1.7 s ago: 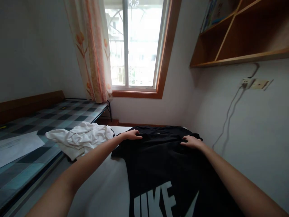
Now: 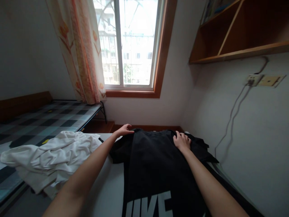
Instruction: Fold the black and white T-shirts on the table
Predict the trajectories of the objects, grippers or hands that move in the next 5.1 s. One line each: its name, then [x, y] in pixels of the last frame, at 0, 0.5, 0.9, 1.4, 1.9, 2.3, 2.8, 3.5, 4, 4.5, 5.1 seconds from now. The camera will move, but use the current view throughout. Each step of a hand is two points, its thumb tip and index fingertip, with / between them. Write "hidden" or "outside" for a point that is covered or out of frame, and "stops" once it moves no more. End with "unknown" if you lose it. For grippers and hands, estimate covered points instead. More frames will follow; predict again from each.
black Nike T-shirt: [163, 178] [163, 180] [168, 182] [175, 184] [179, 184] [182, 187] [192, 204] outside outside outside [179, 209]
left hand: [134, 133]/[132, 128] [123, 137]/[122, 132] [113, 143]/[115, 133] [144, 157]/[144, 146] [144, 157]/[144, 146] [142, 156]/[143, 147] [131, 185]/[138, 178] outside outside outside [134, 179]/[137, 167]
right hand: [175, 136]/[177, 132] [176, 137]/[177, 133] [189, 142]/[192, 144] [206, 131]/[207, 129] [201, 141]/[205, 138] [209, 149]/[211, 150] [230, 188]/[239, 195] [248, 208]/[249, 208] outside outside [163, 168]/[161, 163]

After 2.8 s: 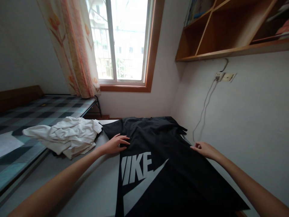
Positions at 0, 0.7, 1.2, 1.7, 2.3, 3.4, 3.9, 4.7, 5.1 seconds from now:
black Nike T-shirt: [166, 158] [164, 167] [164, 170] [164, 169] [161, 152] stops
white T-shirt: [70, 136] [70, 136] [70, 136] [70, 136] [70, 136] [70, 136] [64, 134] [67, 133] [78, 135]
left hand: [126, 149]/[130, 145] [120, 169]/[130, 166] [124, 177]/[138, 180] [117, 186]/[127, 184] [128, 146]/[130, 140] [111, 134]/[111, 127] [86, 128]/[87, 129] [93, 124]/[93, 127] [126, 144]/[130, 142]
right hand: [190, 147]/[195, 151] [197, 155]/[199, 156] [209, 173]/[202, 160] [224, 178]/[220, 167] [148, 138]/[147, 136] [145, 136]/[145, 134] [145, 137]/[143, 134] [138, 135]/[136, 133] [125, 144]/[125, 141]

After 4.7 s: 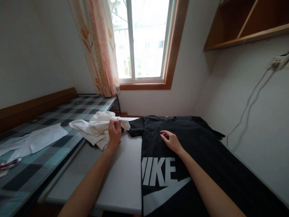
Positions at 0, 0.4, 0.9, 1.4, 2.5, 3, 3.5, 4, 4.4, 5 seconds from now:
white T-shirt: [99, 128] [108, 131] [126, 132] [123, 130] [122, 132] [122, 132] [123, 132] [123, 134] [121, 134] [117, 134]
left hand: [119, 122]/[119, 124] [152, 143]/[155, 142] [133, 140]/[128, 125] [130, 138]/[130, 135] [135, 141]/[137, 142] [133, 140]/[135, 141] [133, 138]/[134, 141] [139, 145]/[139, 149] [137, 144]/[140, 145] [136, 144]/[140, 141]
right hand: [161, 135]/[159, 133] [149, 143]/[148, 140] [175, 128]/[173, 130] [168, 131]/[172, 128] [165, 133]/[168, 129] [164, 134]/[173, 123] [164, 136]/[164, 129] [171, 129]/[169, 127] [164, 131]/[160, 129] [145, 155]/[142, 149]

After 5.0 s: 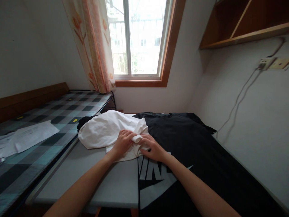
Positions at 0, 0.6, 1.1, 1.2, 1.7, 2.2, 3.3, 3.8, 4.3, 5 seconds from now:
white T-shirt: [113, 130] [116, 130] [112, 128] [112, 128] [114, 132] [115, 132] [109, 130] [104, 126] [113, 127] [126, 128]
left hand: [133, 139]/[137, 137] [112, 125]/[113, 122] [132, 138]/[131, 131] [132, 138]/[130, 134] [108, 119]/[111, 121] [110, 123]/[104, 118] [134, 146]/[135, 138] [108, 123]/[109, 122] unknown
right hand: [142, 150]/[138, 145] [146, 143]/[145, 144] [147, 144]/[145, 144] [147, 144]/[145, 144] [147, 143]/[146, 144] [149, 136]/[150, 139] [144, 148]/[138, 143] [146, 142]/[141, 139] [158, 130]/[153, 123] [151, 135]/[153, 127]

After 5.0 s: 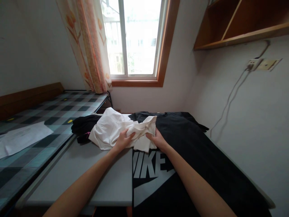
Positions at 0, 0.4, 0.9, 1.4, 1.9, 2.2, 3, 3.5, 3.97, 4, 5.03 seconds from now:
white T-shirt: [121, 128] [122, 130] [123, 131] [122, 129] [122, 128] [123, 128] [125, 133] [122, 130] [122, 130] [122, 130] [122, 72]
left hand: [134, 133]/[134, 132] [120, 125]/[122, 125] [123, 126]/[124, 126] [135, 141]/[135, 135] [131, 135]/[135, 135] [130, 137]/[130, 134] [118, 127]/[116, 120] [128, 147]/[134, 136] [122, 133]/[121, 138] [120, 131]/[120, 135] [29, 10]/[35, 6]
right hand: [146, 134]/[148, 126] [148, 130]/[147, 128] [149, 129]/[148, 129] [148, 131]/[148, 130] [148, 131]/[148, 130] [148, 131]/[147, 130] [148, 131]/[147, 131] [147, 131]/[147, 132] [145, 138]/[146, 134] [144, 138]/[146, 134] unknown

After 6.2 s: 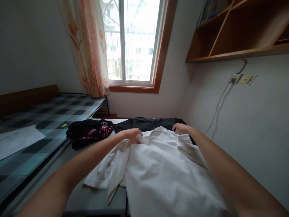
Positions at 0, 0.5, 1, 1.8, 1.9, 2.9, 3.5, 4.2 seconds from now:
white T-shirt: [163, 172] [154, 164] [155, 154] [153, 152] [153, 149] [152, 148] [151, 153] [158, 152]
left hand: [140, 144]/[142, 137] [144, 134]/[141, 134] [144, 117]/[139, 118] [138, 118]/[137, 118] [138, 113]/[137, 113] [126, 124]/[123, 124] [133, 123]/[133, 121] [139, 130]/[139, 126]
right hand: [175, 134]/[172, 131] [165, 132]/[166, 131] [173, 116]/[176, 118] [169, 118]/[169, 119] [173, 112]/[172, 112] [169, 120]/[170, 119] [168, 121]/[169, 117] [183, 119]/[184, 120]

